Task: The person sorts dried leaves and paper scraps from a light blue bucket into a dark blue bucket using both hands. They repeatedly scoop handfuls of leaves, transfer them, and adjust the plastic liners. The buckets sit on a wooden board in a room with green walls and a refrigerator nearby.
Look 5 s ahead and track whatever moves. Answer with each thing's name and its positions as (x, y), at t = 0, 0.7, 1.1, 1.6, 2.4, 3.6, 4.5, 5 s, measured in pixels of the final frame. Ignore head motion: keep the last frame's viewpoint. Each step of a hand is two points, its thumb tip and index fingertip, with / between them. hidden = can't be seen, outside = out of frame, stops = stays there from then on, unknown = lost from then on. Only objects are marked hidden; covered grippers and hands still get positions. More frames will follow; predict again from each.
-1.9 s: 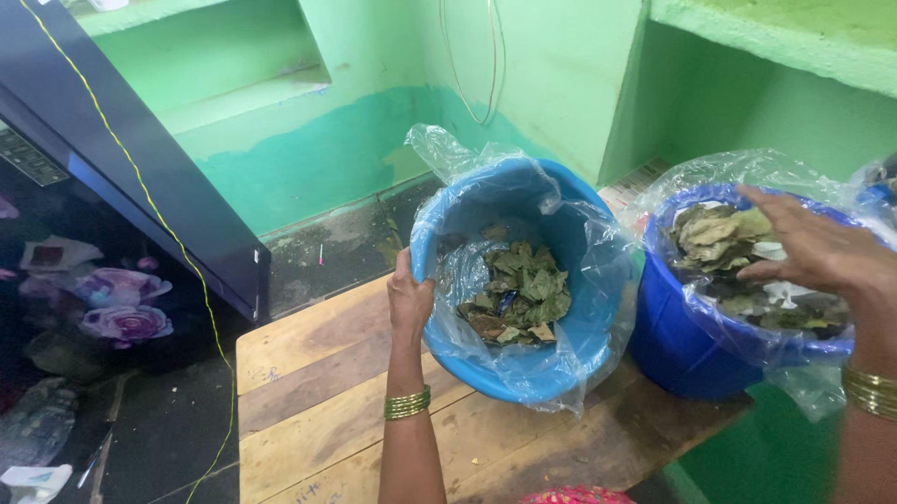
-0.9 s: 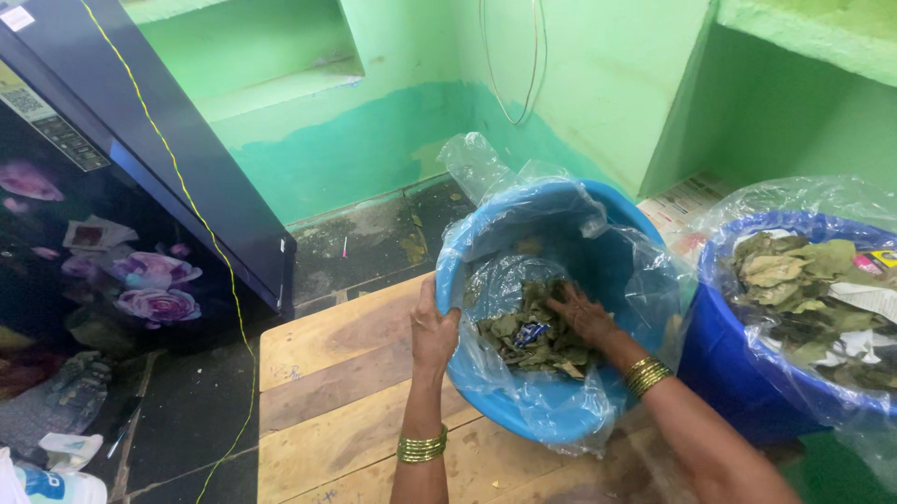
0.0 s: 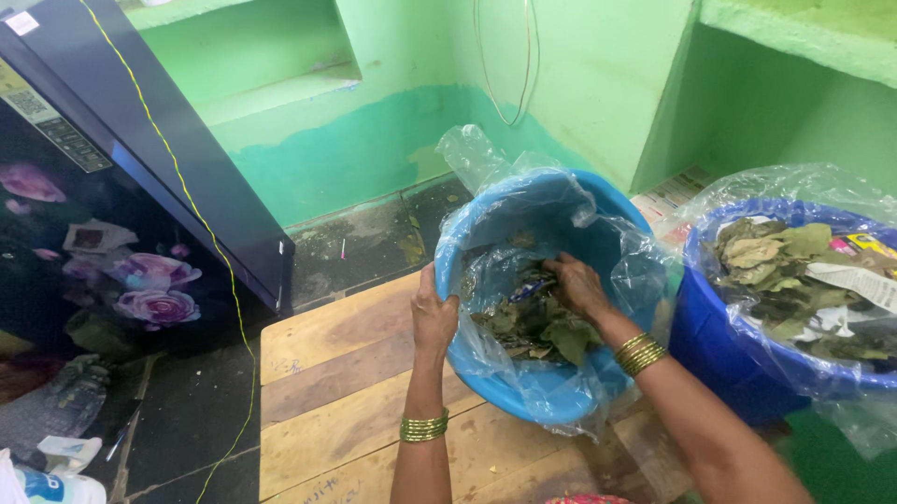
handful of leaves with blue wrapper: (540, 291) (776, 200) (814, 277) (836, 298) hidden (806, 332) stops
handful of dried leaves: hidden hidden hidden hidden (551, 332) (534, 326) (525, 334) (538, 307)
right hand: (556, 291)/(542, 268) (773, 232)/(755, 199) (844, 304)/(835, 244) (854, 355)/(844, 236) (769, 368)/(735, 309) (509, 361)/(483, 316) (522, 348)/(507, 330) (541, 309)/(524, 289)

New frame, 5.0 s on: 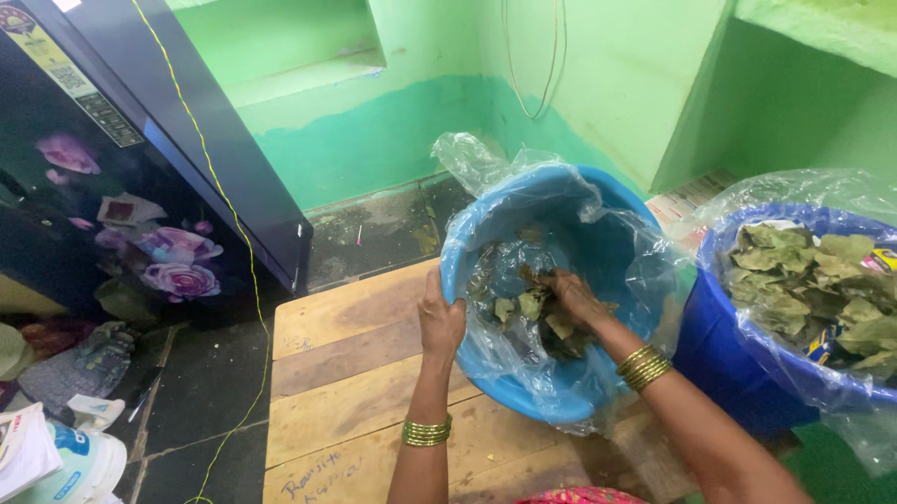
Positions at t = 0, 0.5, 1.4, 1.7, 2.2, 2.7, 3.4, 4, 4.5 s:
handful of dried leaves: (547, 301) (559, 243) (797, 268) (782, 259) (782, 259) hidden hidden hidden hidden
handful of dried leaves: hidden hidden (572, 326) (572, 326) (572, 326) (552, 326) stops
right hand: (549, 304)/(534, 282) (562, 265)/(547, 235) (792, 270)/(793, 250) (826, 271)/(802, 237) (808, 260)/(788, 197) (558, 343)/(542, 281) (542, 362)/(524, 323) (537, 348)/(525, 331) (551, 320)/(540, 323)

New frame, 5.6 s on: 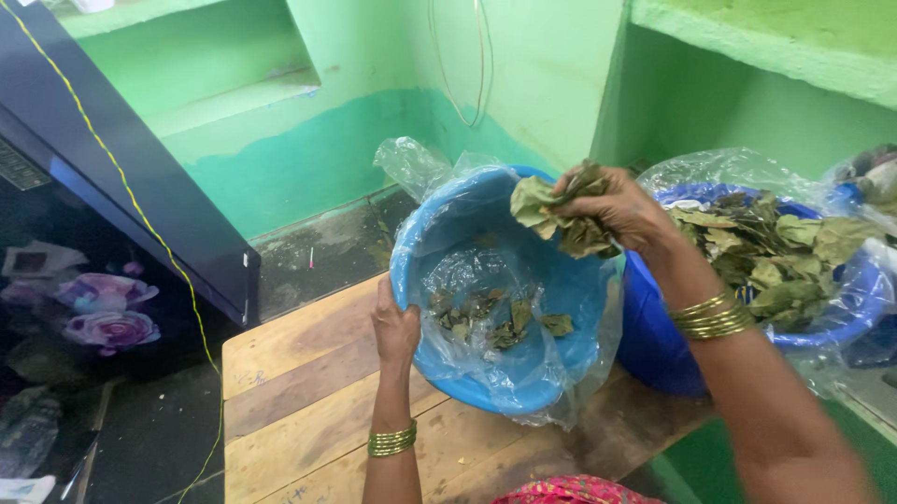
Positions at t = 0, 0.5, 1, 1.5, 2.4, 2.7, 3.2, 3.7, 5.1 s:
handful of dried leaves: (563, 210) (737, 215) (712, 237) (712, 237) hidden hidden hidden hidden hidden
small handful of leaf scraps: hidden hidden hidden (496, 316) (465, 321) (470, 320) (516, 322) (513, 328) (520, 330)
right hand: (562, 209)/(560, 193) (717, 229)/(719, 217) (673, 290)/(674, 241) (705, 242)/(706, 168) (463, 347)/(447, 336) (468, 328)/(458, 320) (527, 316)/(518, 308) (514, 323)/(506, 316) (505, 353)/(488, 347)

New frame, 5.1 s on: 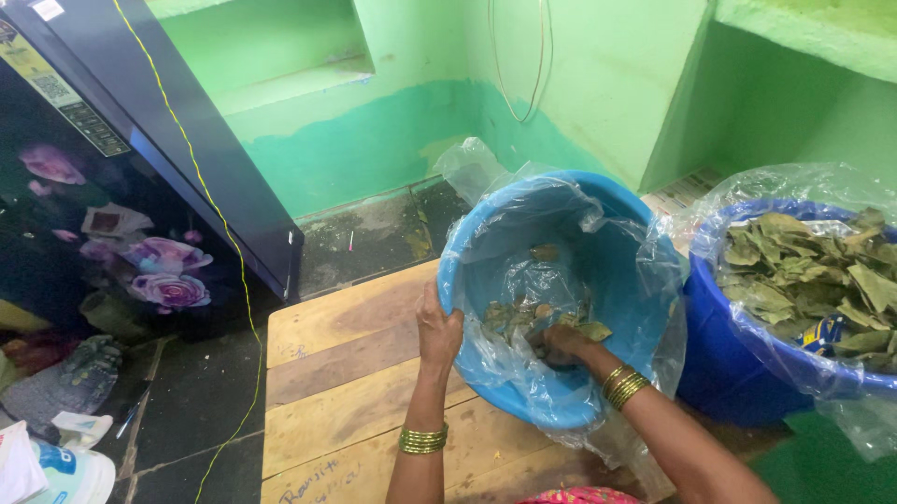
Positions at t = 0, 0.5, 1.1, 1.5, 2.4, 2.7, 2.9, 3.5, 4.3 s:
small handful of leaf scraps: (561, 339) (561, 325) (791, 212) hidden hidden hidden hidden hidden hidden
small handful of leaf scraps: hidden hidden (573, 338) (573, 338) (562, 331) (547, 331) (541, 331) (549, 340) (590, 281)
right hand: (544, 360)/(527, 352) (555, 329)/(551, 327) (775, 226)/(763, 220) (845, 210)/(854, 188) (581, 320)/(579, 317) (554, 325)/(546, 314) (547, 357)/(536, 330) (553, 341)/(542, 339) (584, 289)/(576, 285)

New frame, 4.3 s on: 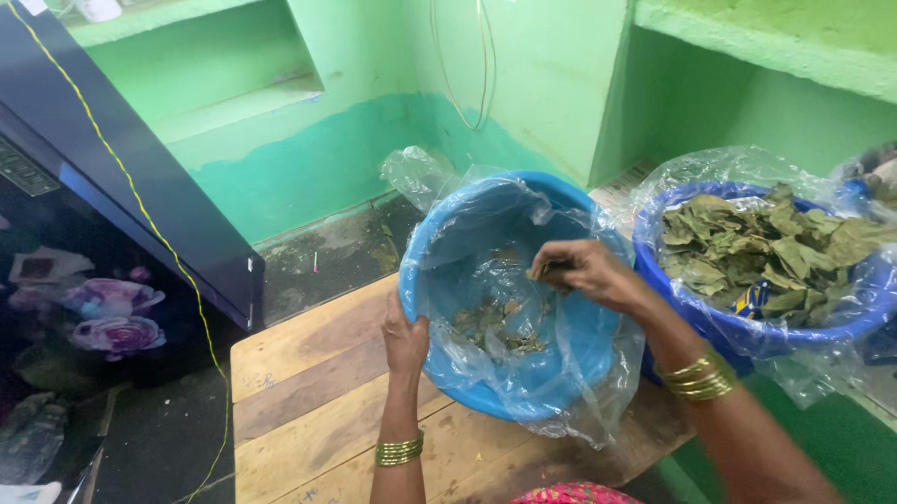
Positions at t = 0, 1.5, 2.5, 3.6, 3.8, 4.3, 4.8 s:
light blue bucket with clear liner: (513, 294) (517, 295) (473, 284) (350, 329) stops
dark blue bucket of leaves: (746, 277) (746, 277) (746, 277) (746, 277) (746, 277) (738, 277) (726, 276)
pinch of leaf crumbs: (519, 339) (511, 337) (644, 213) hidden hidden hidden hidden
left hand: (417, 317)/(405, 286) (416, 323)/(403, 294) (392, 324)/(376, 307) (382, 327)/(345, 304) (605, 314)/(570, 270) (687, 292)/(645, 276) (682, 283)/(643, 262)
right hand: (546, 278)/(538, 275) (509, 350)/(501, 336) (636, 225)/(626, 218) (688, 293)/(684, 249) (711, 276)/(699, 224) (863, 325)/(879, 251) (825, 331)/(842, 299)

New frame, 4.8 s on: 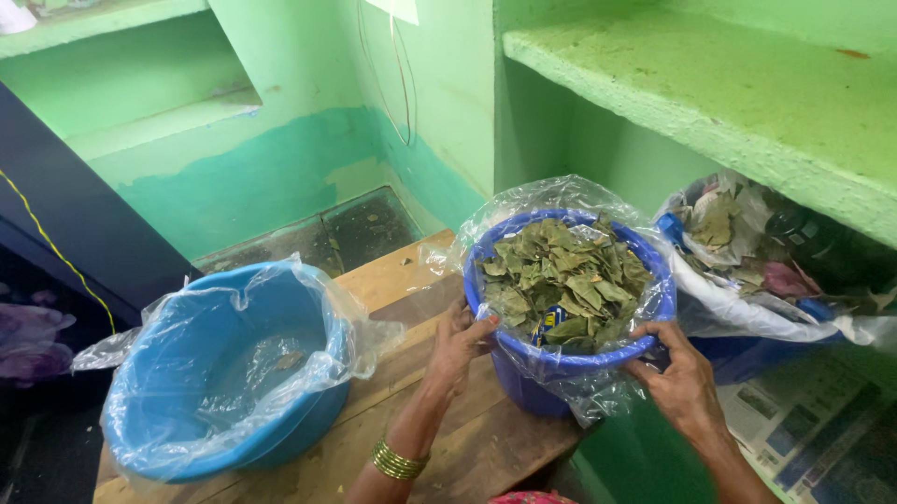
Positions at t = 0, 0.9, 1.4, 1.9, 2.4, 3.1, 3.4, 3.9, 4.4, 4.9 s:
dark blue bucket of leaves: (563, 305) (565, 176) (570, 178) stops
trash bin with white bag liner: (764, 266) (764, 266) (764, 266) (764, 266) (753, 276) (749, 277) (737, 279) (682, 314) (534, 423) outside
left hand: (494, 317)/(477, 293) (500, 162)/(494, 151) (507, 167)/(495, 152) (549, 230)/(536, 214) (682, 260)/(645, 248) (681, 257)/(655, 245) (656, 268)/(645, 256) (578, 331)/(570, 314) (413, 475)/(421, 440) outside
right hand: (619, 363)/(637, 332) (587, 195)/(600, 179) (584, 194)/(598, 178) (566, 251)/(576, 214) outside (884, 309)/(894, 292) (862, 319)/(858, 310) (793, 368)/(789, 356) (647, 481)/(650, 445) outside

